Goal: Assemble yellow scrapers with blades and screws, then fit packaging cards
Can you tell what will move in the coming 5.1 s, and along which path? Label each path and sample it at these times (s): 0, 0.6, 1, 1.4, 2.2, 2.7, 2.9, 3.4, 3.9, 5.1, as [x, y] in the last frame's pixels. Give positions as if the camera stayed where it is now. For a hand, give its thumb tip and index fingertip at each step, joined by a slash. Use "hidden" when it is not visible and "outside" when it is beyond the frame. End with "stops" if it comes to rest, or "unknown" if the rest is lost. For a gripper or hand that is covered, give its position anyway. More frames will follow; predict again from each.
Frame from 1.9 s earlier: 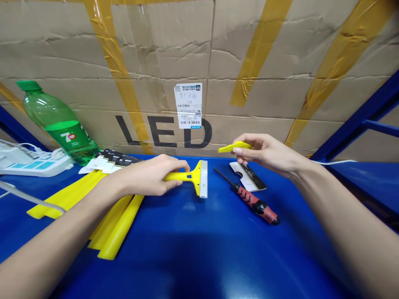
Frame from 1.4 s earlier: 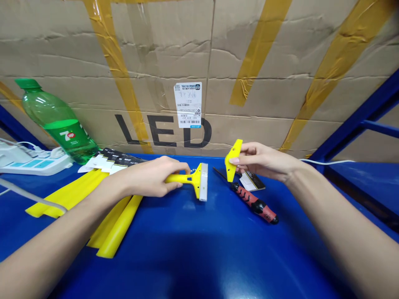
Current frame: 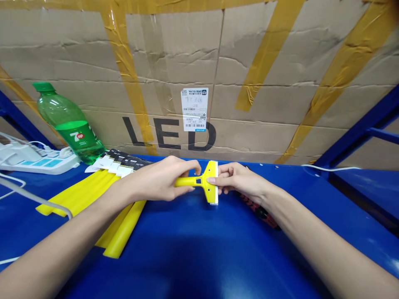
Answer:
yellow scraper with blade: [190, 181] [195, 180] [195, 180] [196, 180] [196, 180] [189, 185] [182, 187] [160, 183] [162, 185] [172, 199]
yellow blade clamp plate: [210, 183] [217, 181] [217, 180] [218, 179] [219, 182] [211, 185] [204, 185] [180, 180] [181, 181] [192, 200]
left hand: [193, 188]/[197, 177] [198, 186]/[216, 184] [198, 184]/[216, 184] [198, 183]/[215, 182] [193, 186]/[217, 185] [195, 193]/[208, 190] [183, 191]/[199, 187] [166, 187]/[180, 185] [165, 188]/[180, 187] [177, 204]/[191, 203]
right hand: [205, 184]/[210, 183] [216, 178]/[214, 180] [218, 175]/[221, 179] [220, 174]/[224, 177] [217, 180]/[221, 179] [209, 181]/[215, 183] [203, 180]/[206, 182] [208, 171]/[203, 170] [203, 177]/[192, 177] [213, 199]/[215, 206]

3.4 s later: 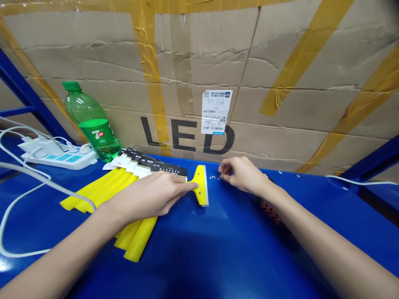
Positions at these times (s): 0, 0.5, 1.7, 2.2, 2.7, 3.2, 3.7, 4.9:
yellow scraper with blade: [180, 187] [182, 188] [192, 205] [196, 208] [199, 209] [201, 207] [194, 204] [194, 202]
yellow blade clamp plate: [200, 185] [201, 187] [213, 207] [217, 210] [221, 214] [224, 210] [215, 206] [215, 200]
small metal nut: hidden hidden hidden [226, 191] [219, 200] [217, 196] [215, 193] [215, 187]
small metal nut: hidden hidden hidden [233, 208] hidden hidden hidden [219, 208]
left hand: [187, 192]/[199, 191] [185, 193]/[199, 192] [198, 210]/[211, 210] [197, 214]/[213, 213] [195, 216]/[216, 212] [196, 213]/[217, 211] [195, 211]/[211, 209] [201, 210]/[215, 209]
right hand: [226, 177]/[220, 175] [219, 182]/[208, 181] [234, 208]/[236, 215] [227, 193]/[224, 194] [218, 198]/[221, 199] [224, 189]/[225, 176] [233, 205]/[232, 205] [225, 203]/[227, 212]

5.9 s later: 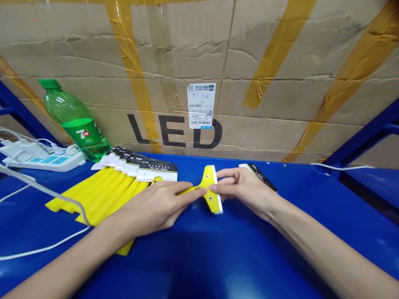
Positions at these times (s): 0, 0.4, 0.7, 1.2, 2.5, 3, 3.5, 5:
yellow scraper with blade: [189, 193] [190, 197] [189, 196] [176, 210] [174, 212] [171, 205] [171, 205] [179, 217]
small silver screw: hidden hidden hidden [223, 199] [216, 185] [201, 180] [201, 180] [217, 189]
small silver screw: hidden hidden hidden hidden hidden [217, 191] [213, 193] [209, 176]
left hand: [187, 199]/[207, 191] [173, 204]/[216, 203] [189, 198]/[214, 190] [195, 187]/[199, 174] [197, 187]/[202, 171] [192, 180]/[191, 166] [193, 180]/[192, 166] [204, 190]/[205, 177]
right hand: [205, 194]/[208, 181] [206, 197]/[206, 185] [217, 177]/[213, 178] [228, 200]/[220, 203] [214, 186]/[221, 175] [225, 199]/[221, 194] [222, 195]/[212, 195] [228, 164]/[226, 161]

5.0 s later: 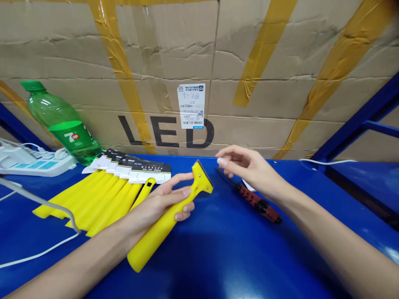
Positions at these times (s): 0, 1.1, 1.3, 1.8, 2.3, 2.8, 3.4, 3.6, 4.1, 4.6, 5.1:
red and black screwdriver: [252, 199] [260, 174] [261, 187] [257, 189] [250, 188] [247, 185] [249, 185] [249, 188] [245, 185] [241, 182] [246, 186]
small silver screw: [208, 188] [199, 179] [197, 182] [204, 186] [201, 181] [198, 183] [200, 185] hidden hidden hidden hidden
small silver screw: [199, 175] [189, 169] [187, 172] [194, 174] [191, 171] hidden hidden hidden hidden hidden hidden
left hand: [195, 190]/[197, 177] [189, 183]/[184, 169] [188, 184]/[182, 170] [194, 189]/[187, 173] [192, 185]/[185, 170] [193, 187]/[185, 171] [194, 188]/[186, 172] [194, 191]/[187, 176] [199, 192]/[185, 174] [196, 189]/[183, 173] [199, 192]/[185, 175]
right hand: [217, 163]/[217, 161] [253, 178]/[247, 172] [262, 191]/[257, 183] [256, 193]/[250, 186] [256, 180]/[254, 179] [253, 189]/[253, 179] [259, 174]/[258, 179] [258, 177]/[257, 177] [255, 184]/[252, 178] [255, 176]/[252, 178] [260, 169]/[254, 178]

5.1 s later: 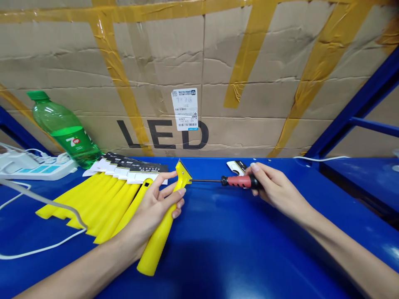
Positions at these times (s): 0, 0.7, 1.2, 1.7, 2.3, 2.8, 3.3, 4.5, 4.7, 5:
right hand: [249, 165]/[245, 175] [248, 168]/[245, 175] [246, 168]/[245, 175] [242, 180]/[243, 173] [247, 168]/[243, 176] [245, 174]/[243, 174] [242, 179]/[242, 174] [238, 185]/[235, 177] [240, 176]/[236, 178] [245, 177]/[242, 175]

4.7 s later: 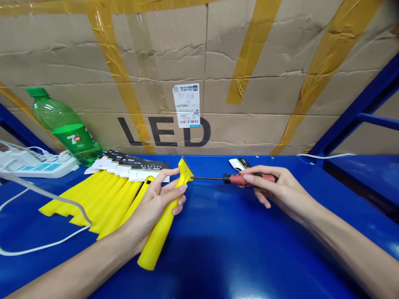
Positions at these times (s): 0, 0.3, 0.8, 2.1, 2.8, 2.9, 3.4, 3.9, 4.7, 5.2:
red and black screwdriver: [238, 179] [242, 178] [242, 176] [239, 176] [239, 175] [236, 175] [235, 170] [238, 173] stops
right hand: [244, 174]/[239, 175] [249, 174]/[245, 173] [251, 176]/[248, 171] [256, 163]/[250, 170] [258, 161]/[252, 169] [254, 167]/[250, 168] [253, 171]/[251, 166] [256, 163]/[252, 170] stops

